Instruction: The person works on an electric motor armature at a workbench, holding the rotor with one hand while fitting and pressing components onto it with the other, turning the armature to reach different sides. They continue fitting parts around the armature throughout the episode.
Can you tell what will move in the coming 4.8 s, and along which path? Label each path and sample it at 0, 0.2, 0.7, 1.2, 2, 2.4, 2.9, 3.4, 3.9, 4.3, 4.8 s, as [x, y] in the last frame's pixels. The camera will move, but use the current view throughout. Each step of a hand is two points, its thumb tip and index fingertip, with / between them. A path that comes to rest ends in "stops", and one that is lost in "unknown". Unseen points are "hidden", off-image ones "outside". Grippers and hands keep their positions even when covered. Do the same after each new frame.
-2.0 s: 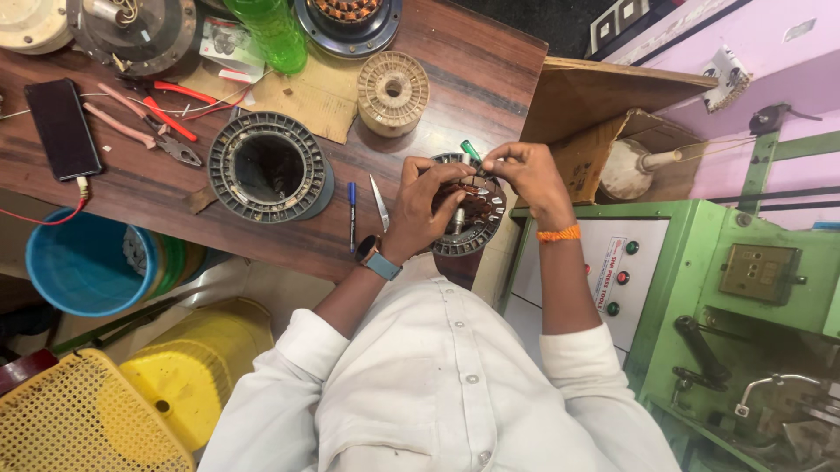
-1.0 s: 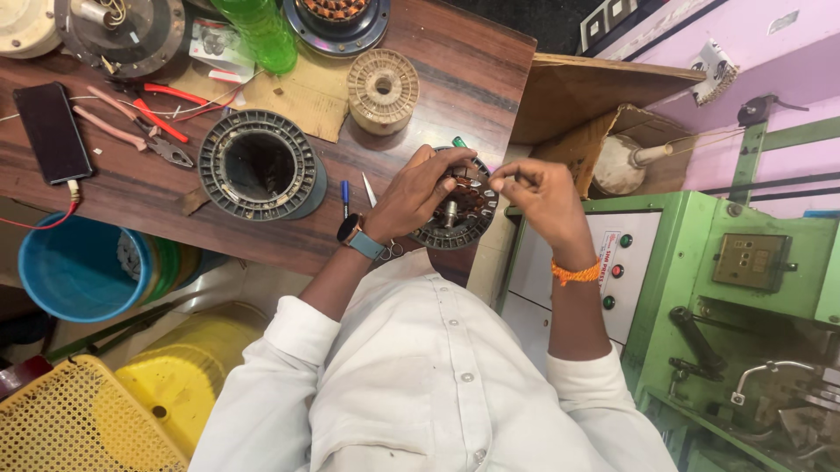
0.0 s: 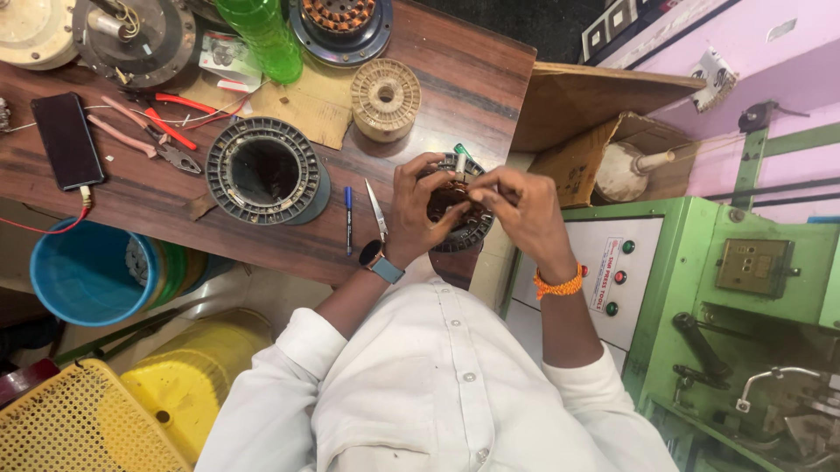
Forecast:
left hand: [463, 205]/[451, 180] [470, 204]/[461, 193] [462, 206]/[458, 200] [456, 189]/[446, 194] [466, 207]/[473, 187] [451, 196]/[442, 197] [462, 192]/[458, 160] [460, 199]/[473, 176] [469, 205]/[459, 203] [456, 196]/[445, 198] [465, 200]/[457, 166]
right hand: [476, 192]/[475, 185] [472, 225]/[476, 213] [483, 184]/[484, 180] [461, 158]/[465, 156] [463, 212]/[471, 208] [484, 200]/[490, 196] [478, 163]/[479, 163] [489, 208]/[490, 207] [482, 235]/[485, 229] [471, 157]/[473, 153] [508, 185]/[508, 184]

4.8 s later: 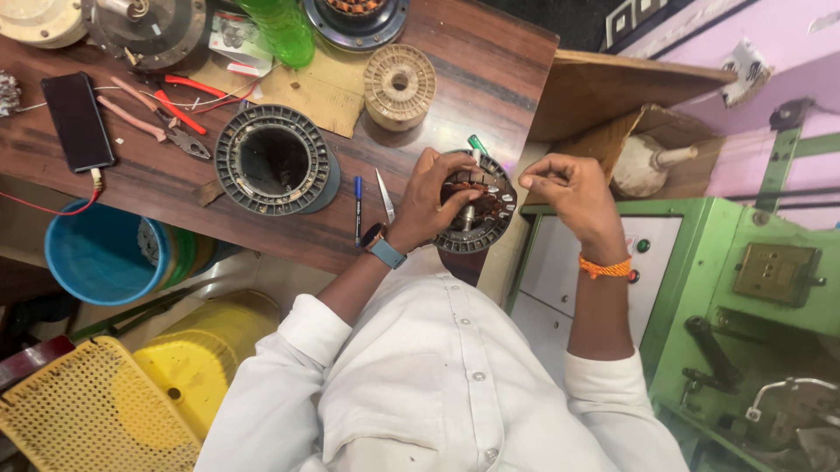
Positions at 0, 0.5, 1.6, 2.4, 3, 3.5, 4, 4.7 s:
left hand: [476, 195]/[470, 160] [475, 211]/[484, 187] [476, 194]/[469, 173] [479, 199]/[467, 191] [473, 186]/[458, 188] [471, 190]/[463, 187] [476, 196]/[479, 172] [473, 195]/[463, 189]
right hand: [522, 180]/[521, 180] [475, 222]/[483, 217] [502, 168]/[504, 165] [486, 232]/[489, 224] [480, 158]/[481, 157] [494, 133]/[498, 135] [539, 182]/[540, 181] [484, 222]/[486, 214]

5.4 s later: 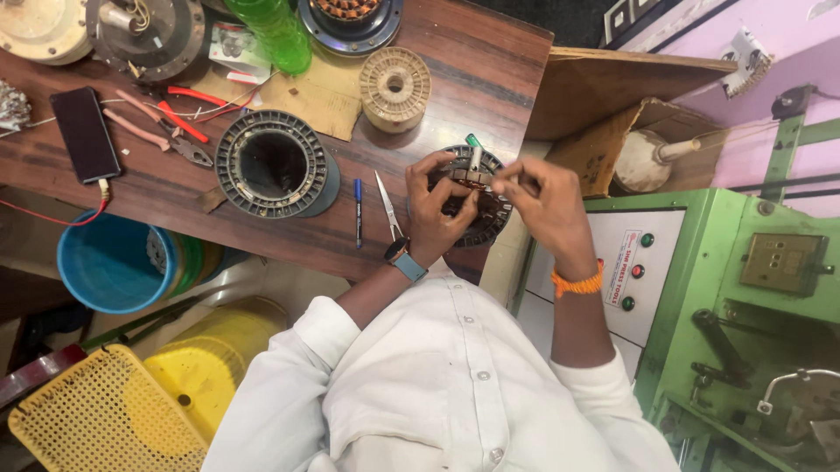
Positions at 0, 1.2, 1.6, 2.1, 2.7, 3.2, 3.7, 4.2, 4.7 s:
left hand: [474, 196]/[466, 194] [484, 192]/[486, 170] [483, 204]/[478, 193] [475, 183]/[464, 182] [482, 188]/[479, 169] [485, 204]/[479, 193] [478, 185]/[467, 185] [479, 191]/[481, 151] [482, 198]/[475, 186]
right hand: [498, 187]/[501, 184] [500, 194]/[503, 192] [488, 227]/[493, 218] [486, 147]/[490, 145] [511, 188]/[512, 188] [489, 226]/[492, 216] [487, 152]/[487, 153] [512, 187]/[515, 184] [474, 231]/[477, 222]

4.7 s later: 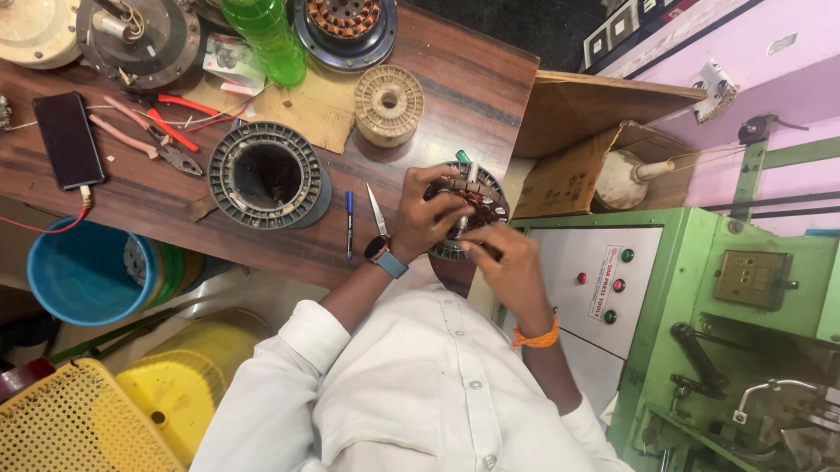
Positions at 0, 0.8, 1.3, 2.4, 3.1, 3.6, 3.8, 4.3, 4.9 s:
left hand: [472, 213]/[465, 201] [472, 212]/[463, 207] [468, 201]/[458, 198] [465, 203]/[454, 202] [467, 204]/[466, 164] [463, 213]/[474, 199] [473, 221]/[466, 209] [465, 200]/[453, 200] [465, 204]/[469, 175]
right hand: [465, 245]/[467, 236] [468, 234]/[470, 224] [472, 170]/[473, 173] [496, 195]/[499, 191] [502, 189]/[503, 190] [467, 221]/[473, 214] [463, 244]/[467, 234] [473, 168]/[476, 165] [495, 209]/[500, 205]

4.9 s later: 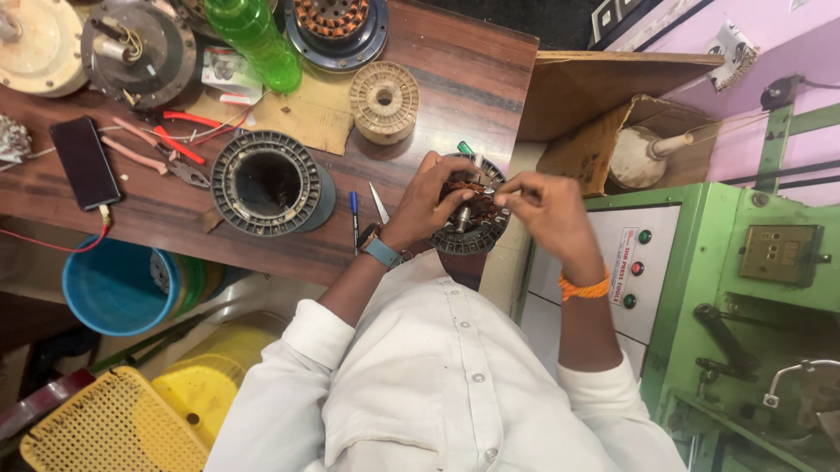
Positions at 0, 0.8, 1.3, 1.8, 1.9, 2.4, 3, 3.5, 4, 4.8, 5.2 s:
left hand: [470, 196]/[471, 167] [466, 190]/[456, 192] [468, 192]/[456, 193] [471, 194]/[462, 187] [471, 193]/[468, 172] [469, 191]/[483, 175] [468, 195]/[458, 195] [482, 205]/[478, 163] [474, 210]/[479, 198] [476, 196]/[465, 190] [472, 194]/[476, 163]
right hand: [500, 199]/[505, 194] [486, 164]/[492, 161] [484, 157]/[483, 157] [483, 152]/[484, 151] [487, 157]/[487, 155] [490, 208]/[490, 201] [491, 177]/[497, 174] [504, 180]/[505, 180] [473, 224]/[478, 216] [485, 165]/[485, 170] [513, 197]/[516, 194]

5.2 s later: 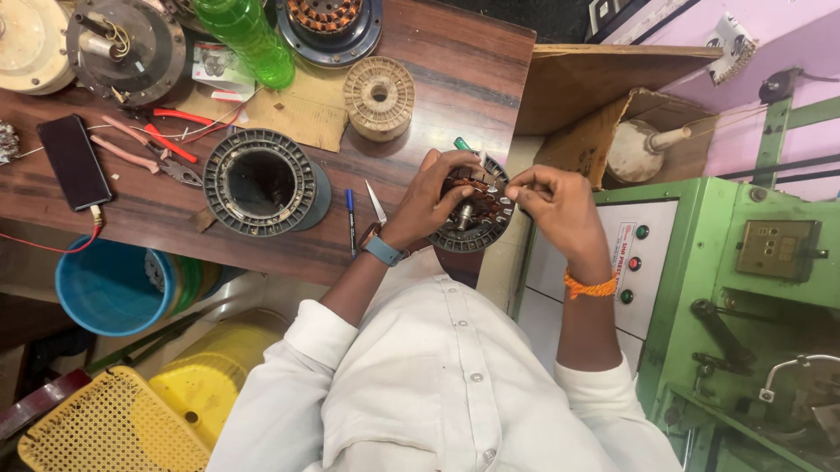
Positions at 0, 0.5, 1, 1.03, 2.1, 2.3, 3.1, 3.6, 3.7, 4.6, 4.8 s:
left hand: [469, 191]/[473, 160] [477, 206]/[472, 197] [470, 189]/[462, 189] [472, 189]/[463, 189] [484, 212]/[482, 198] [477, 195]/[466, 194] [484, 198]/[491, 144] [484, 211]/[483, 200] [486, 203]/[475, 196] [477, 197]/[485, 152] [477, 198]/[492, 162]
right hand: [511, 194]/[514, 191] [485, 223]/[491, 214] [486, 154]/[487, 154] [487, 156]/[488, 156] [484, 229]/[488, 218] [494, 198]/[498, 191] [517, 182]/[513, 179] [486, 223]/[492, 216] [493, 226]/[498, 219] [514, 179]/[513, 177] [520, 197]/[519, 194]

